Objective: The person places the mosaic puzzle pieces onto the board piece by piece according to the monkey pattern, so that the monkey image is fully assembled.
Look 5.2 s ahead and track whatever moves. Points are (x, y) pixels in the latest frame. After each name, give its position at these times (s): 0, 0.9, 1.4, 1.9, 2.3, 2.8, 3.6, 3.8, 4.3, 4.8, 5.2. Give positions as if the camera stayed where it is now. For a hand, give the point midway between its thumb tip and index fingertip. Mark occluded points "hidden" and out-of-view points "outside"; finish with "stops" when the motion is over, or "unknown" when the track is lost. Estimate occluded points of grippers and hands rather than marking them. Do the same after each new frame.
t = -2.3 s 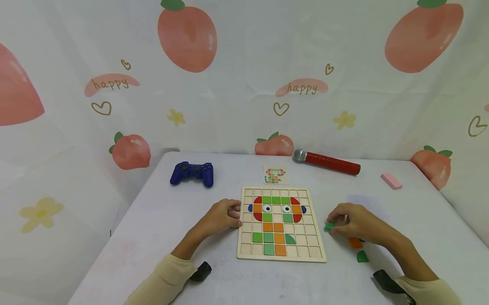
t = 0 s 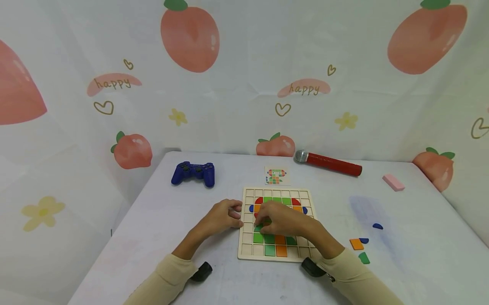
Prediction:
orange square puzzle piece: (357, 244) (357, 244) (356, 243) (356, 242) (356, 241) (351, 237) (300, 233) (288, 235) (268, 240) (258, 248) (258, 249)
right hand: (255, 232) (307, 231) (338, 239) (349, 243) (353, 244) (348, 242) (297, 238) (285, 239) (262, 244) (253, 253) (253, 254)

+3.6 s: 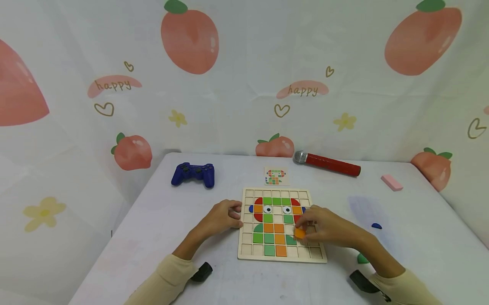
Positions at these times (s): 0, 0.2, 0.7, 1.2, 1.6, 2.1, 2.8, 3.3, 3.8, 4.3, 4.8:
orange square puzzle piece: (300, 233) (288, 235) (267, 240) (258, 248) stops
green quarter-circle puzzle piece: (362, 259) (362, 259) (362, 259) (362, 259) (362, 259) (362, 259) (362, 259) (361, 257) (362, 256) (361, 254) (356, 252)
right hand: (296, 238) (284, 239) (262, 244) (253, 253) (253, 254) (262, 251) (320, 246) (354, 254) (362, 255) (357, 257) (353, 256)

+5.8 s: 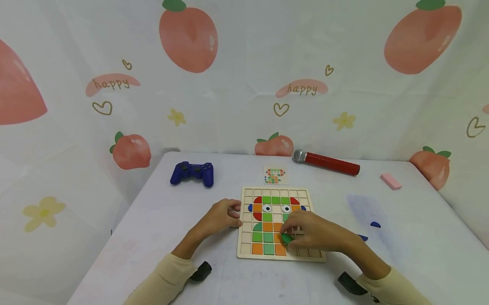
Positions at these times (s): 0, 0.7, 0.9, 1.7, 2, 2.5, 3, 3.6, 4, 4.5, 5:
green quarter-circle puzzle piece: (287, 240) (256, 244) (251, 247) (246, 248) stops
right hand: (281, 244) (251, 251) (246, 253) (241, 252) (241, 253) (252, 246) (296, 236) (349, 224) (367, 223) (376, 226) (375, 231)

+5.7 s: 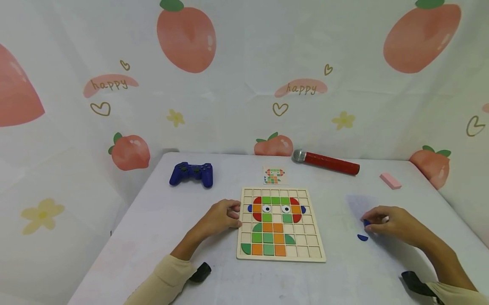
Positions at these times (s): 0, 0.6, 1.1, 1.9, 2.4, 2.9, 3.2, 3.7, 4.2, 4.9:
blue semicircle puzzle piece: (367, 224) (326, 220) (287, 220) (253, 231) (245, 236) stops
right hand: (364, 226) (322, 224) (282, 225) (247, 238) (240, 241) (240, 240) (248, 236) (285, 230) (330, 230) (362, 241)

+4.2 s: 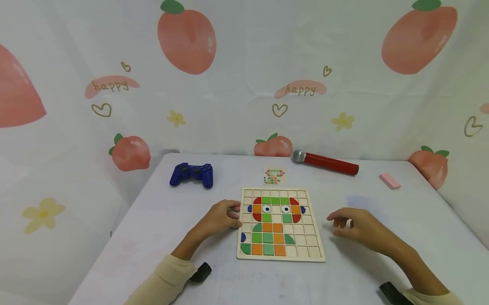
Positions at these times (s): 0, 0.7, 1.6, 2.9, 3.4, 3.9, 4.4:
blue semicircle puzzle piece: (362, 237) (362, 237) (358, 236) (299, 226) (263, 224) (246, 225) (244, 227)
right hand: (329, 230) (361, 240) (354, 237) (294, 230) (258, 229) (240, 230) (239, 231)

